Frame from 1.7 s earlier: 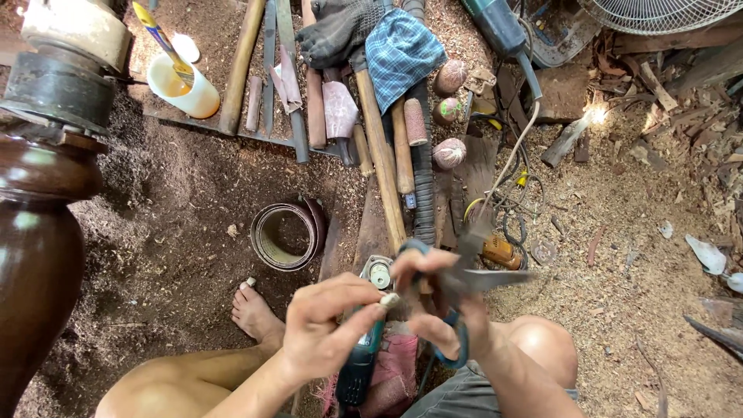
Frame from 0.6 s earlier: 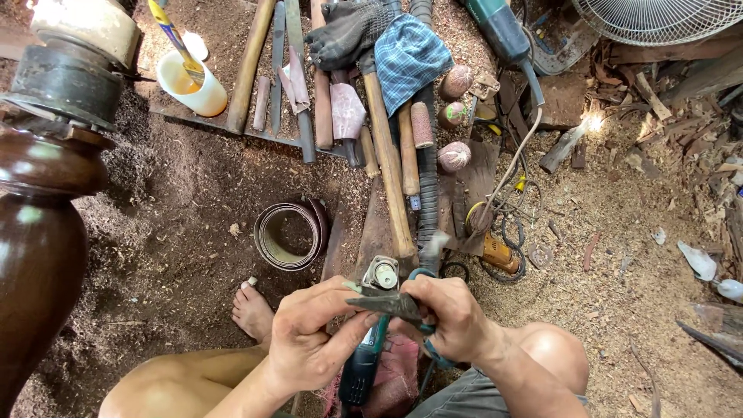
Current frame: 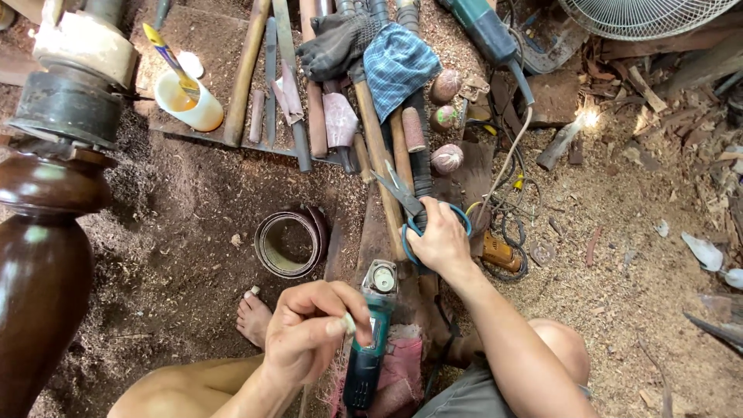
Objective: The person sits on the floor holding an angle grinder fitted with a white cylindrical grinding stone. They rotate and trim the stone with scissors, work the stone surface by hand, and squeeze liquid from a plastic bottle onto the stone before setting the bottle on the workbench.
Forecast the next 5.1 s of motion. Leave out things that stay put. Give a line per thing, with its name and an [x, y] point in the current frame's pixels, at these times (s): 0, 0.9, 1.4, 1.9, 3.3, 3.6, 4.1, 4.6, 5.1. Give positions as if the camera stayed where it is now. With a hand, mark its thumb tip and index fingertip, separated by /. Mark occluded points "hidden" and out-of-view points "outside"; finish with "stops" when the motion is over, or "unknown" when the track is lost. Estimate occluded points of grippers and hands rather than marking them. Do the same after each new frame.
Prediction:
blue-handled scissors: [418, 210] [402, 216] stops
white cylindrical grinding stone: [383, 279] [387, 272] [387, 269] [387, 270] [381, 267] [383, 269] [381, 267] [383, 271] [366, 274]
left hand: [336, 325]/[341, 323] [376, 293]/[378, 279] [377, 294]/[380, 279] [378, 290]/[378, 282] [359, 307]/[376, 271] [359, 309]/[379, 274] [368, 286]/[377, 278] [373, 291]/[379, 275] [365, 293]/[377, 262]
right hand: [402, 230]/[424, 198] [383, 294]/[373, 268] [382, 290]/[372, 267] [383, 293]/[370, 270] [381, 294]/[367, 274] [381, 293]/[368, 279] [385, 295]/[367, 265] [386, 292]/[370, 272] [378, 293]/[367, 279]

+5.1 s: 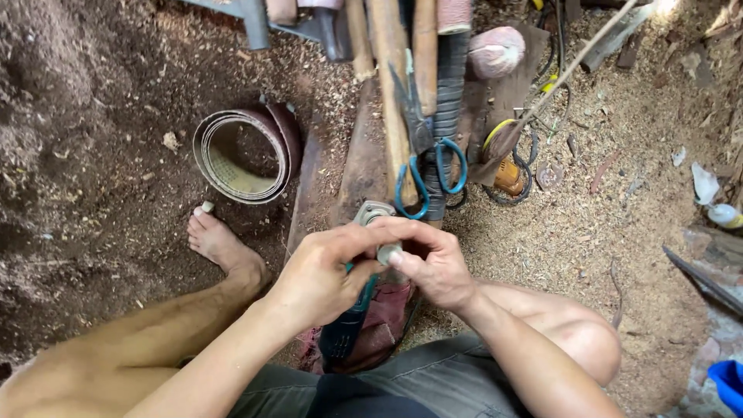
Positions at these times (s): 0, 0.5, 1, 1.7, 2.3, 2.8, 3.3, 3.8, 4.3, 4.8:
left hand: [381, 267]/[403, 230] [368, 261]/[389, 239] [379, 261]/[389, 237] [378, 259]/[381, 244] [378, 264]/[380, 253] [375, 266]/[379, 251] [387, 248]/[393, 234] [380, 252]/[382, 243] [234, 109]/[229, 94] outside
right hand: [393, 259]/[378, 235] [390, 256]/[378, 237] [393, 250]/[381, 232] [392, 264]/[384, 237] [396, 263]/[385, 239] [391, 267]/[385, 239] [399, 252]/[387, 233] [394, 257]/[376, 233] [390, 244]/[380, 232] [389, 266]/[383, 251]

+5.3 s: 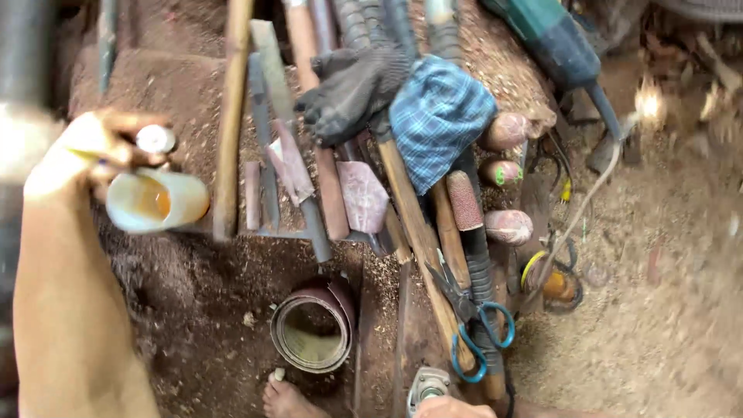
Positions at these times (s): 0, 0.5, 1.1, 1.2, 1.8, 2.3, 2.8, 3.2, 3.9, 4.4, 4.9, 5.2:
left hand: [140, 163]/[155, 127] [314, 351]/[309, 325] outside outside outside outside outside outside outside outside outside outside
right hand: outside/[430, 416] [436, 399]/[423, 374] [432, 406]/[417, 381] [433, 409]/[415, 384] [429, 413]/[412, 392] [428, 412]/[410, 392] [430, 408]/[408, 387] [429, 409]/[407, 388] [434, 408]/[410, 383] [434, 417]/[408, 392] [427, 414]/[424, 392] outside/[426, 392]

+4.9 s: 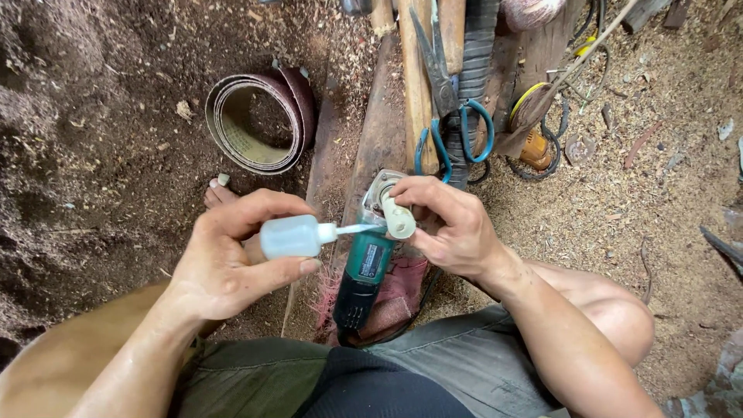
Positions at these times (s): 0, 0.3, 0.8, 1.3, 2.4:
small plastic squeeze bottle: [294, 237] [317, 241] [317, 237] [227, 106] outside
left hand: [312, 266]/[309, 216] [331, 267]/[328, 224] [331, 264]/[327, 219] [247, 130]/[227, 84] outside
right hand: [397, 225]/[401, 200] [388, 232]/[403, 200] [390, 227]/[398, 198] [406, 221]/[390, 189] [412, 234]/[398, 204]

